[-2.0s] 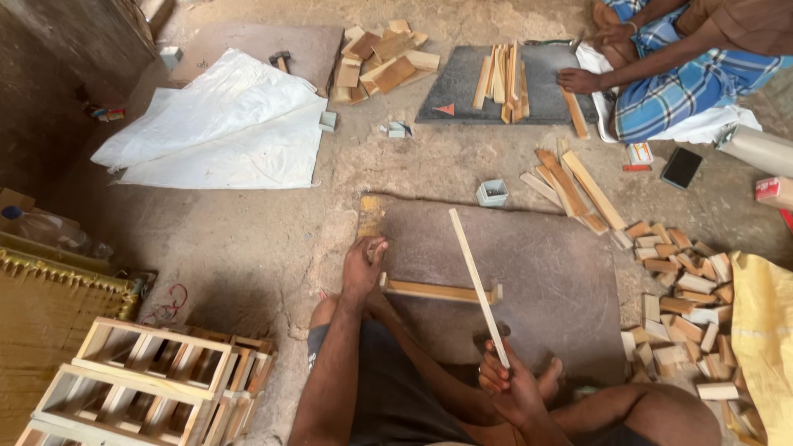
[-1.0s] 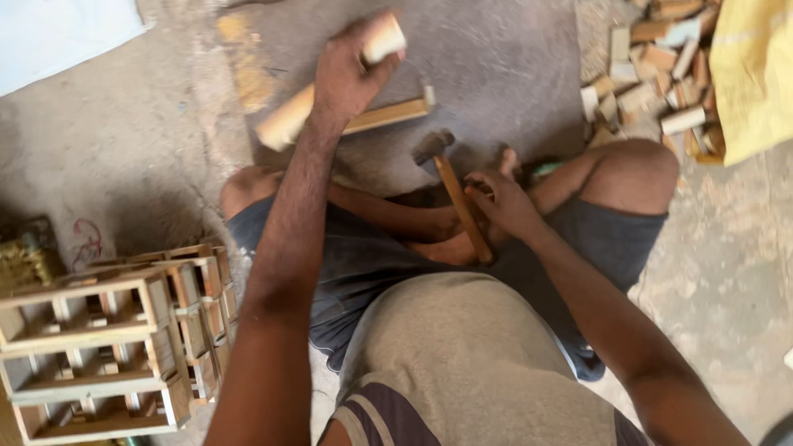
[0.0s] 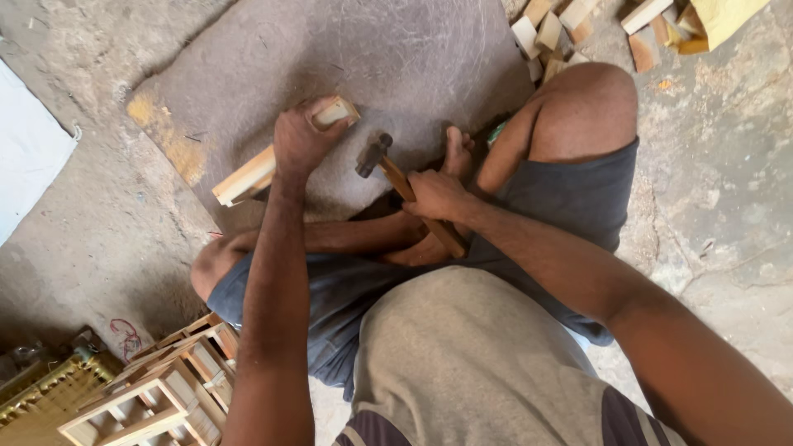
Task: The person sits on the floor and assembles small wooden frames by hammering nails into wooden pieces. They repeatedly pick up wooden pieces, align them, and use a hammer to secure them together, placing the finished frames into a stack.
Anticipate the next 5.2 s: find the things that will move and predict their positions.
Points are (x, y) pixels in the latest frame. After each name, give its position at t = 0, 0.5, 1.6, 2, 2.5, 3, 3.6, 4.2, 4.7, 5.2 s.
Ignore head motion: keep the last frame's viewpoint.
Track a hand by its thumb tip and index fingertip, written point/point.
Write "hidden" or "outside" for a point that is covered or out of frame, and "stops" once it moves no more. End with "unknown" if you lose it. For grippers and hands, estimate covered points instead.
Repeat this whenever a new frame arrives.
hammer with wooden handle: (406, 192) (510, 174) (425, 134) (411, 140) (415, 127) (414, 102) (418, 187) stops
pale wooden slat: (283, 154) (285, 156) (279, 164) (282, 153) (288, 156) (284, 154) (368, 194) outside outside hidden
wooden frame piece with end blocks: (283, 164) (291, 166) (282, 171) (282, 160) (288, 163) (286, 160) (358, 197) outside outside outside
left hand: (349, 122)/(335, 101) (363, 127)/(321, 68) (368, 145)/(352, 116) (363, 131)/(346, 110) (363, 132)/(349, 112) (365, 135)/(317, 74) (275, 151)/(298, 111) (85, 441)/outside (114, 343)/(95, 341) (322, 166)/(317, 145)
right hand: (404, 208)/(416, 191) (428, 188)/(435, 196) (422, 166)/(438, 170) (415, 173)/(422, 175) (423, 168)/(432, 162) (428, 149)/(440, 133) (394, 258)/(378, 212) (408, 241)/(397, 208) (412, 264)/(411, 252) (553, 121)/(550, 116)

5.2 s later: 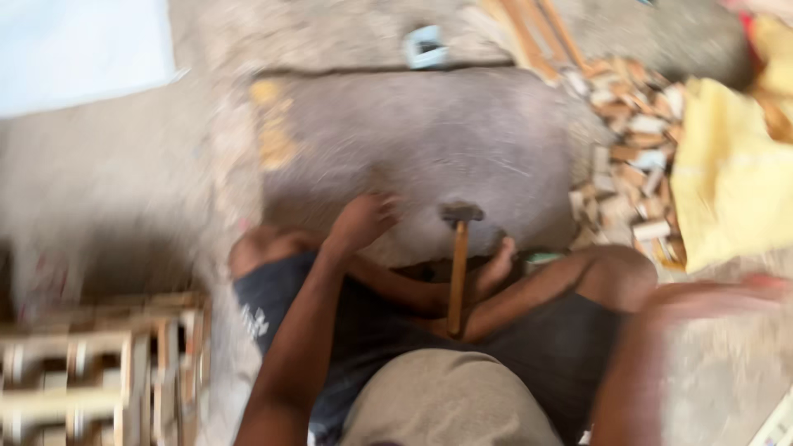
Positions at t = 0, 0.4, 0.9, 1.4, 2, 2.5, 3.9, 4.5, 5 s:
orange-brown wooden slat: hidden hidden (518, 16) (572, 174) (445, 193) (422, 178) (354, 200) (343, 200) (361, 201)
small pale wooden block: hidden hidden hidden hidden hidden (623, 162) (441, 215) (409, 192) (425, 191)
left hand: (398, 218)/(399, 201) (403, 213)/(402, 193) (402, 205)/(397, 193) (399, 171)/(401, 165) (341, 164)/(374, 166) (331, 154)/(355, 142) (331, 153)/(329, 136) (416, 210)/(410, 182) (415, 208)/(416, 182)
right hand: (573, 267)/(569, 263) (615, 161)/(617, 135) (535, 38)/(553, 30) (710, 159)/(695, 158) (623, 163)/(628, 139) (612, 159)/(622, 147) (436, 226)/(441, 206) (413, 212)/(414, 191) (414, 217)/(429, 182)

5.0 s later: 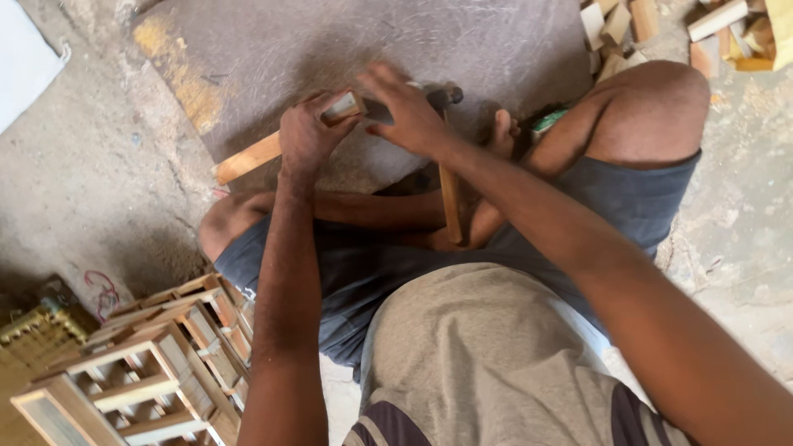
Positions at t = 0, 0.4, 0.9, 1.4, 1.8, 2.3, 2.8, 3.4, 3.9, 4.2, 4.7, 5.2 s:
hammer with wooden handle: (449, 180) (434, 132) (410, 116) (459, 200) stops
orange-brown wooden slat: (285, 140) (279, 145) (273, 148) (315, 125) (321, 122) (330, 130) (302, 292) (302, 292) (302, 292) (193, 233) (268, 142) (313, 131)
small pale wooden block: (343, 107) (337, 112) (327, 113) (225, 117) (248, 139) (243, 148) outside outside outside (100, 301) (181, 195) (263, 161)
small brown wooden block: hidden hidden hidden hidden hidden hidden hidden outside outside (430, 93) (383, 102) (368, 102)
left hand: (360, 119)/(349, 86) (358, 121)/(344, 92) (354, 122)/(341, 96) (234, 122)/(236, 145) (241, 126)/(223, 129) (238, 97)/(217, 94) outside unknown
right hand: (369, 125)/(370, 76) (436, 164)/(448, 153) (432, 156)/(440, 147) (515, 114)/(519, 98) outside outside outside (601, 7)/outside (570, 28)/outside (429, 112)/(426, 70) (390, 123)/(381, 92) (387, 113)/(379, 85)

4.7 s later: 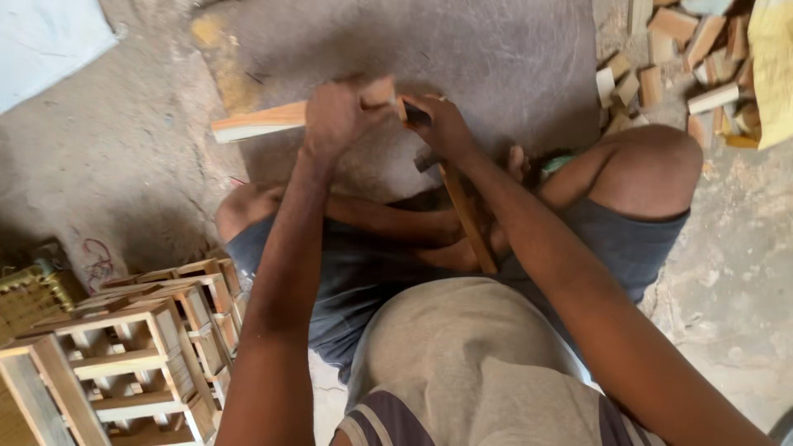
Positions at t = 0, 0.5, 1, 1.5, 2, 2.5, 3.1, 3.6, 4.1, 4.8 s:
hammer with wooden handle: (461, 208) (461, 208) (461, 208) (469, 170) (459, 120) (497, 188) (474, 177) (459, 211) stops
orange-brown wooden slat: (300, 114) (342, 112) (348, 111) (335, 119) (324, 123) (339, 158) (302, 128) (339, 110) (338, 129) (338, 129)
small pale wooden block: (226, 133) (290, 123) (299, 121) (275, 135) (252, 145) (269, 175) (221, 151) (266, 130) (259, 137) (248, 147)
small brown wooden block: (403, 109) (396, 102) (399, 99) (400, 102) (399, 105) (412, 137) (379, 107) (415, 95) (405, 107) (405, 107)
pale wooden slat: hidden hidden hidden hidden hidden hidden hidden outside outside (369, 121)
left hand: (398, 112)/(388, 77) (405, 119)/(399, 88) (403, 119)/(395, 91) (405, 117)/(395, 88) (408, 116)/(390, 48) (413, 145)/(412, 134) (400, 116)/(387, 89) (294, 138)/(283, 113) (289, 119)/(273, 99) (292, 55)/(327, 40)
right hand: (407, 129)/(403, 99) (405, 118)/(402, 92) (395, 130)/(400, 96) (471, 164)/(487, 159) (462, 152)/(475, 132) (484, 216)/(487, 212) (474, 198)/(483, 195) outside outside (439, 199)/(448, 184)

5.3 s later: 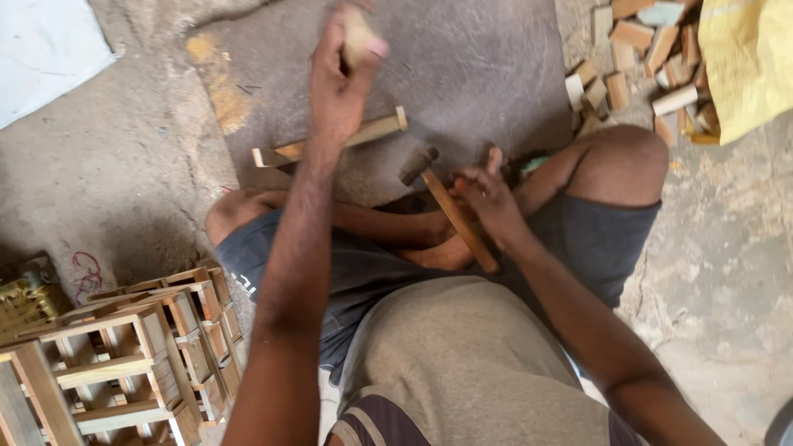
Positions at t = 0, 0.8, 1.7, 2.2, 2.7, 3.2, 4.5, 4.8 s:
hammer with wooden handle: (451, 211) (451, 211) (451, 211) (451, 211) (448, 209) (498, 188) (477, 144) (458, 132)
orange-brown wooden slat: (341, 139) (341, 139) (341, 139) (323, 146) (322, 146) (328, 153) (319, 138) (319, 136)
pale wooden slat: (357, 40) (388, 106) (306, 130) (326, 132) (331, 132) (331, 142) (329, 127) (334, 126)
left hand: (368, 58)/(366, 21) (312, 60)/(277, 49) (382, 87)/(369, 51) (404, 133)/(397, 101) (405, 127)/(398, 101) (406, 133)/(388, 70) (398, 124)/(391, 99) (399, 121)/(391, 98)
right hand: (462, 189)/(456, 180) (452, 178)/(443, 166) (452, 174)/(449, 163) (440, 184)/(441, 173) (439, 213)/(448, 202) (461, 184)/(472, 166) (457, 168)/(461, 169) (441, 155)/(443, 158)

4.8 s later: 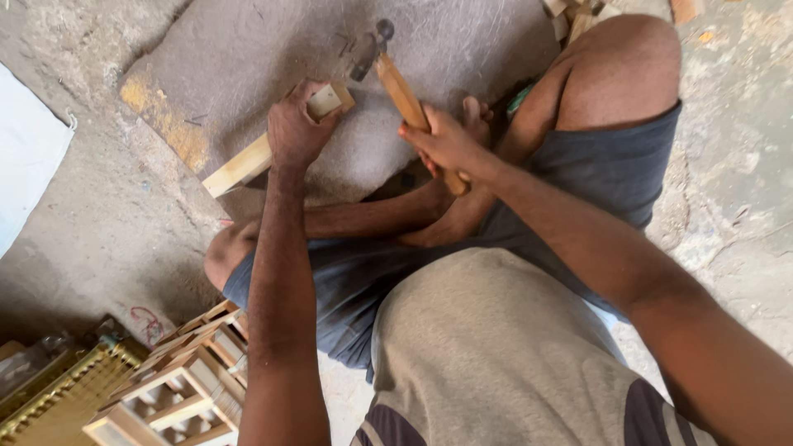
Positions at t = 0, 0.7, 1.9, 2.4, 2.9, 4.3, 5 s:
hammer with wooden handle: (405, 102) (396, 98) (413, 146) stops
orange-brown wooden slat: (270, 152) (266, 166) (365, 197) (283, 226) outside hidden hidden
pale wooden slat: (271, 145) (272, 151) (377, 167) (311, 177) (146, 440) hidden hidden
left hand: (342, 107)/(324, 86) (344, 108)/(324, 92) (363, 187)/(359, 156) (289, 192)/(289, 159) (89, 434)/outside (309, 123)/(299, 106) (309, 119)/(304, 105)
right hand: (397, 131)/(404, 130) (409, 130)/(416, 113) (399, 203)/(405, 169) (389, 217)/(376, 173) (424, 224)/(403, 191) (400, 184)/(399, 175) outside

